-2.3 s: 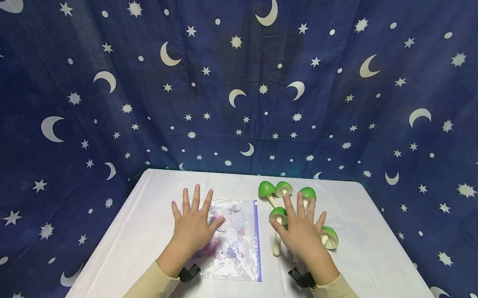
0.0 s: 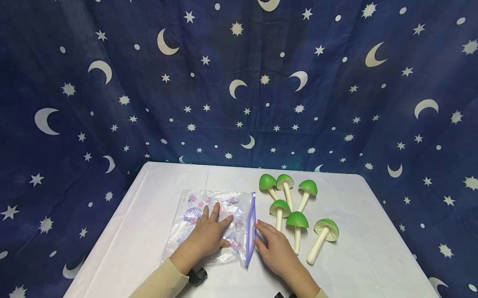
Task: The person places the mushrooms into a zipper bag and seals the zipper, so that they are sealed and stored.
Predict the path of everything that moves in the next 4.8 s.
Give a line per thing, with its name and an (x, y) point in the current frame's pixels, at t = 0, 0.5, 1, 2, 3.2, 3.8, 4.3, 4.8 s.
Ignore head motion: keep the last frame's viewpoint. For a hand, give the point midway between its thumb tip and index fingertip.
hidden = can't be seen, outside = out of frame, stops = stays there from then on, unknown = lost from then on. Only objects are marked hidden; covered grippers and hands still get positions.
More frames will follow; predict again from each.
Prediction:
left hand: (233, 233) (227, 231) (225, 230) (218, 227) (218, 220) (222, 216) (227, 218) (220, 220)
right hand: (256, 234) (248, 235) (246, 238) unknown

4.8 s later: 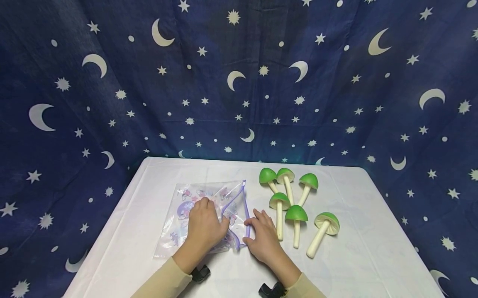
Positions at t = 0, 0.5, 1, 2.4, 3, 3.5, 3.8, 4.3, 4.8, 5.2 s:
left hand: (219, 215) (222, 207) (224, 215) (229, 218) (232, 223) (226, 218) (227, 217) (222, 214) stops
right hand: (246, 234) (246, 233) (246, 233) (244, 215) stops

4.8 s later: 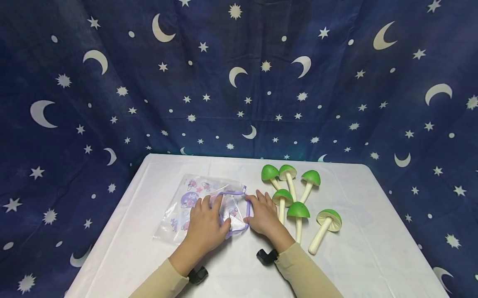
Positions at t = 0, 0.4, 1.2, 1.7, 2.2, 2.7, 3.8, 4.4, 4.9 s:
left hand: (226, 208) (226, 210) (229, 213) (233, 215) (234, 216) (233, 218) (226, 214) (227, 213) (227, 210)

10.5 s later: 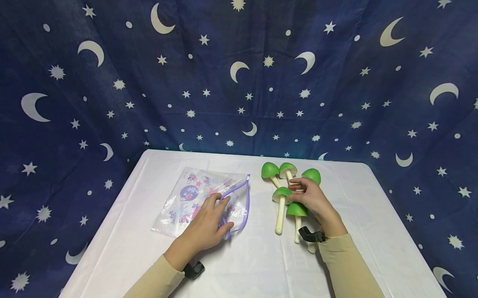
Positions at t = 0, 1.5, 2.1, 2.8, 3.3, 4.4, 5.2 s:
green-capped toy mushroom: (282, 207) (281, 206) (280, 207) (276, 206) (266, 203) (246, 205) (241, 207)
right hand: (291, 189) (283, 189) (281, 192) (279, 191) (273, 189) (255, 196) (249, 197)

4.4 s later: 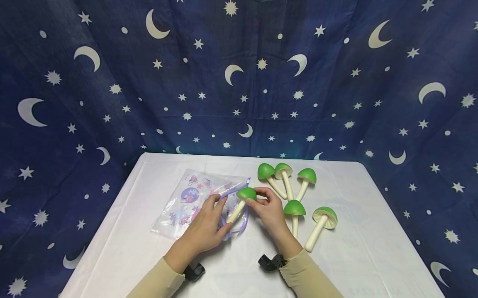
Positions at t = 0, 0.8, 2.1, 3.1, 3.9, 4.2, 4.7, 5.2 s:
green-capped toy mushroom: (241, 204) (236, 206) (232, 203) (225, 203) (221, 201) stops
right hand: (251, 196) (245, 198) (244, 200) (244, 204) (241, 206) (242, 204) (248, 202) (255, 198)

